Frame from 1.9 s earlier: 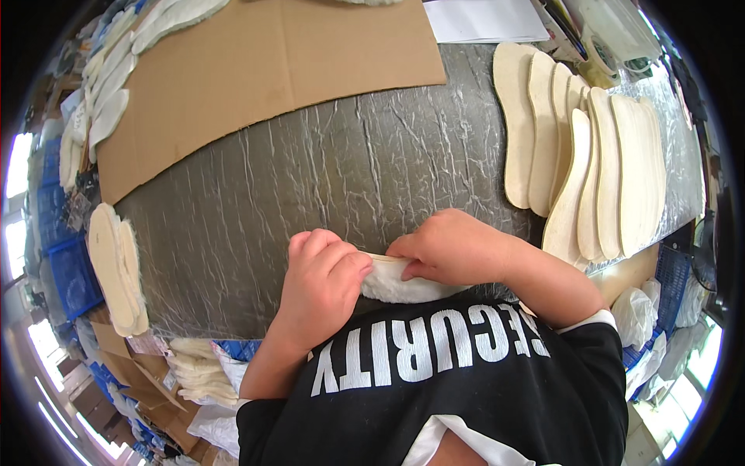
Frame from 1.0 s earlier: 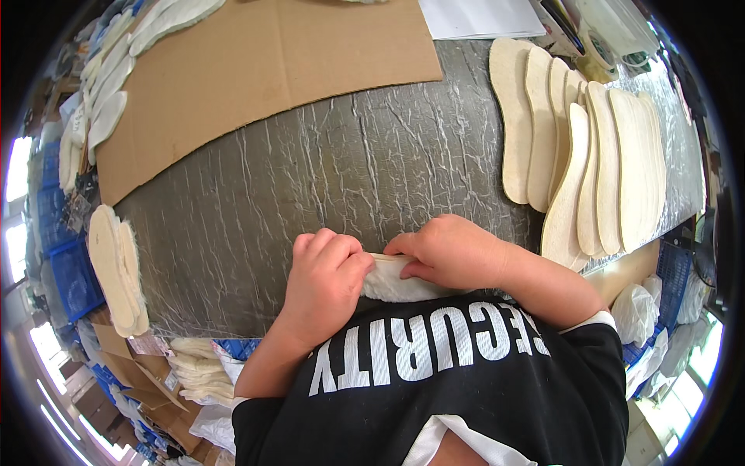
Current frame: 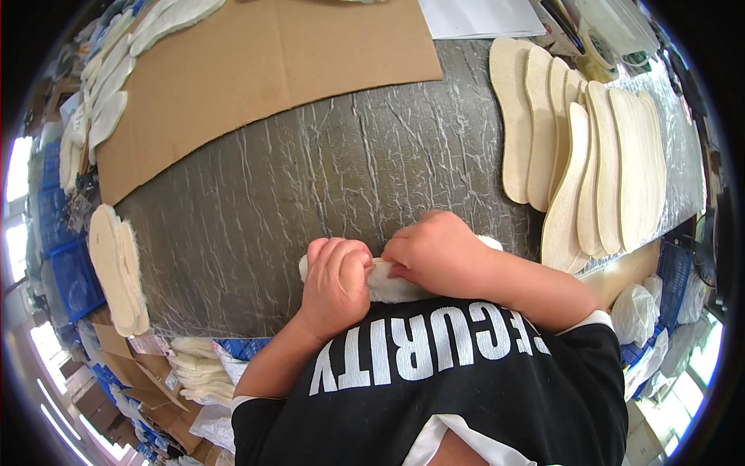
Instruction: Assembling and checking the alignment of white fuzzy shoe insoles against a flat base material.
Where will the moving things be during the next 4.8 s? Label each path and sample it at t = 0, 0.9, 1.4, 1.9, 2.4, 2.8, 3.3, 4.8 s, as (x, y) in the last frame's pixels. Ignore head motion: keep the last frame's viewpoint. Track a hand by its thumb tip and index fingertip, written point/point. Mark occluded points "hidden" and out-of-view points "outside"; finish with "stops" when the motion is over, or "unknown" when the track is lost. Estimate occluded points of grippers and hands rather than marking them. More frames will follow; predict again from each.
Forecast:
assembled fuzzy insole with cream base: (390, 283) (390, 260) (405, 244) (394, 274) (389, 265) (404, 248) (111, 228) (118, 274)
left hand: (364, 267)/(363, 265) (344, 249)/(341, 241) (363, 266)/(345, 236) (360, 273)/(357, 263) (383, 300)/(369, 234) (392, 287)/(377, 222) (135, 267)/(100, 268) (232, 133)/(206, 99)
right hand: (397, 277)/(398, 266) (394, 235)/(390, 226) (385, 224)/(372, 244) (398, 264)/(402, 247) (409, 305)/(383, 241) (443, 287)/(432, 221) (496, 241)/(488, 203) (587, 212)/(592, 205)

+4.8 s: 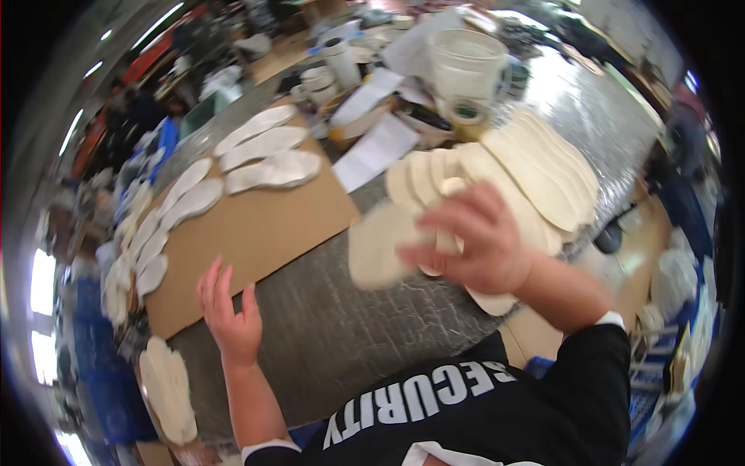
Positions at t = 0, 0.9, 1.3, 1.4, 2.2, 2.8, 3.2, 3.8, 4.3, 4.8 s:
flat cream insole base: (402, 242) (351, 345) (350, 355) (352, 356) (353, 341) (350, 319) (362, 311) stops
white fuzzy insole: (272, 172) (277, 171) (291, 200) (327, 256) (368, 293) (393, 286) (390, 279) stops
left hand: (246, 287)/(228, 268) (282, 191)/(283, 193) (303, 217)/(303, 217) (341, 280)/(341, 277) (358, 369)/(337, 335) (345, 351)/(332, 320) (350, 348)/(342, 315) (350, 349)/(343, 313) (350, 349)/(342, 313) (357, 350)/(344, 313)
right hand: (427, 255)/(407, 251) (419, 335)/(406, 330) (420, 342)/(407, 338) (420, 347)/(406, 343) (396, 311)/(392, 315) (420, 308)/(411, 289) (418, 307)/(402, 296) stops

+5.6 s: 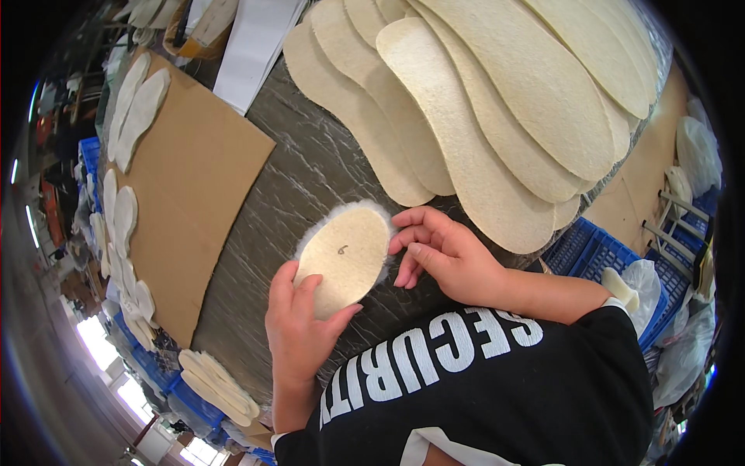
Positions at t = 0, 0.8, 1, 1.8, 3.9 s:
flat cream insole base: (338, 266) (344, 286) (344, 297) (350, 289) (326, 295)
white fuzzy insole: (347, 209) (319, 248) (310, 278) (325, 257) (306, 279)
left hand: (351, 311)/(315, 281) (361, 326)/(321, 285) (328, 325)/(315, 302) (325, 282)/(323, 278) (303, 312)/(311, 312)
right hand: (409, 248)/(392, 225) (396, 288)/(336, 247) (410, 286)/(355, 251) (417, 296)/(356, 260) (352, 306)/(291, 288)

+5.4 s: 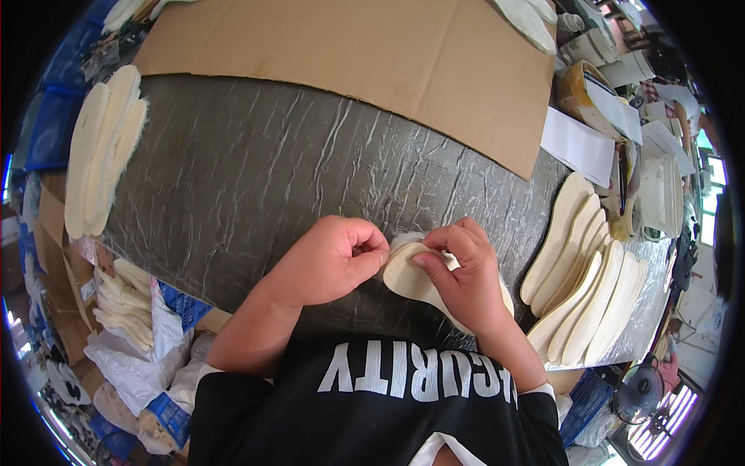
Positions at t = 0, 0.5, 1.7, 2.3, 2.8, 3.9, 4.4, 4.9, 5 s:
flat cream insole base: (431, 285) (431, 287) (422, 284) (419, 287) (417, 286) (455, 301) (440, 307) (463, 312) (468, 311)
white fuzzy insole: (410, 239) (411, 244) (425, 255) (407, 262) (420, 266) (467, 277) (430, 284) (446, 293) (451, 293)
left hand: (380, 258)/(382, 261) (381, 264)/(379, 265) (368, 270)/(363, 258) (389, 276)/(382, 249) (378, 266)/(379, 257) (353, 238)/(365, 239) (352, 305)/(360, 304) (426, 329)/(414, 334) (435, 326)/(424, 330)
right hand: (413, 260)/(426, 250) (414, 263)/(430, 254) (413, 280)/(436, 230) (402, 287)/(414, 265) (412, 282)/(429, 252) (391, 303)/(381, 278) (393, 330)/(404, 326) (397, 367)/(429, 348) (410, 359)/(431, 353)

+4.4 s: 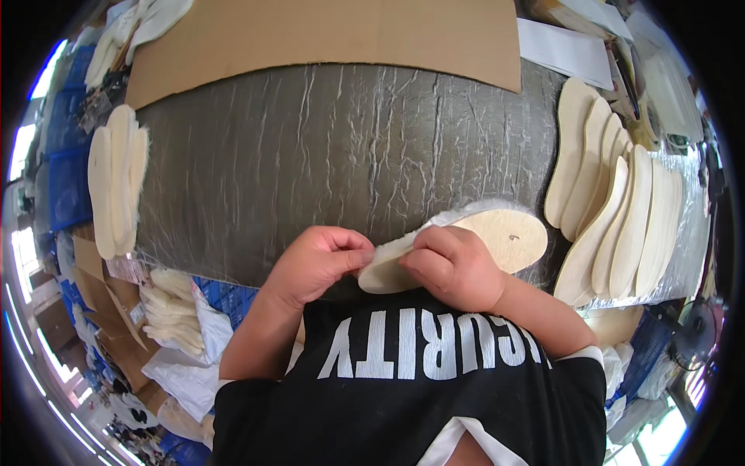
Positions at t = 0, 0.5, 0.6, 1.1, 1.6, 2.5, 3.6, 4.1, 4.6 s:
flat cream insole base: (456, 242) (476, 240) (480, 237) (480, 233) (470, 237) (434, 217) (410, 238) (403, 246) (403, 259)
white fuzzy insole: (440, 220) (451, 221) (456, 220) (451, 220) (419, 221) (397, 193) (392, 203) (392, 212) (385, 224)
left hand: (365, 256)/(375, 254) (437, 264)/(427, 273) (445, 259)/(436, 266) (441, 272)/(424, 264) (379, 206)/(376, 211) (382, 248)/(389, 235) (385, 248)/(385, 232) (356, 249)/(358, 233) (342, 279)/(342, 262)
right hand: (409, 274)/(420, 267) (412, 310)/(450, 288) (425, 299)/(451, 293) (435, 276)/(449, 289) (463, 289)/(478, 297) (414, 315)/(436, 307) (421, 239)/(407, 200) (437, 239)/(439, 199) (437, 250)/(433, 218)

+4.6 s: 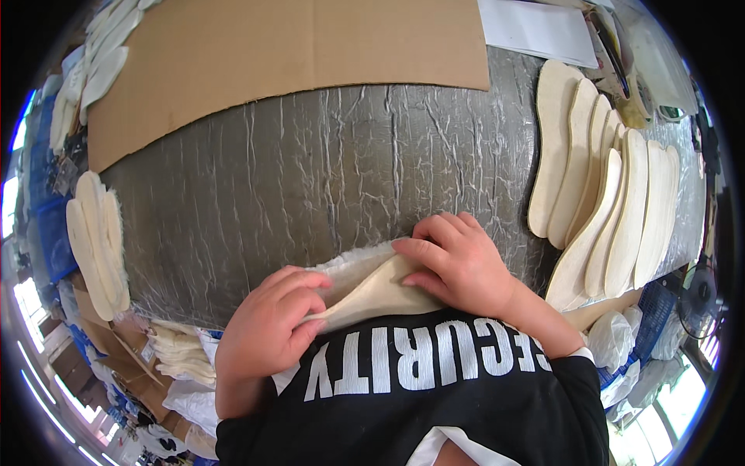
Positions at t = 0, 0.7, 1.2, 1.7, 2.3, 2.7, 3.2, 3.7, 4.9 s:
flat cream insole base: (378, 296) (371, 290) (374, 293) (370, 312) (375, 302) (376, 297) (378, 295) (379, 298) (384, 306)
white fuzzy insole: (355, 263) (362, 255) (353, 263) (370, 275) (369, 264) (369, 260) (370, 259) (373, 265) (376, 276)
left hand: (321, 324)/(317, 309) (321, 283)/(319, 283) (331, 300)/(323, 286) (351, 288)/(359, 280) (343, 303)/(355, 293) (337, 296)/(350, 290) (334, 290)/(342, 287) (337, 292)/(343, 292) (352, 302)/(362, 291)
right hand: (414, 278)/(404, 248) (411, 258)/(410, 247) (399, 271)/(391, 250) (398, 305)/(392, 293) (408, 272)/(403, 246) (402, 268)/(403, 246) (407, 268)/(404, 245) (411, 285)/(407, 261) (409, 313)/(397, 284)

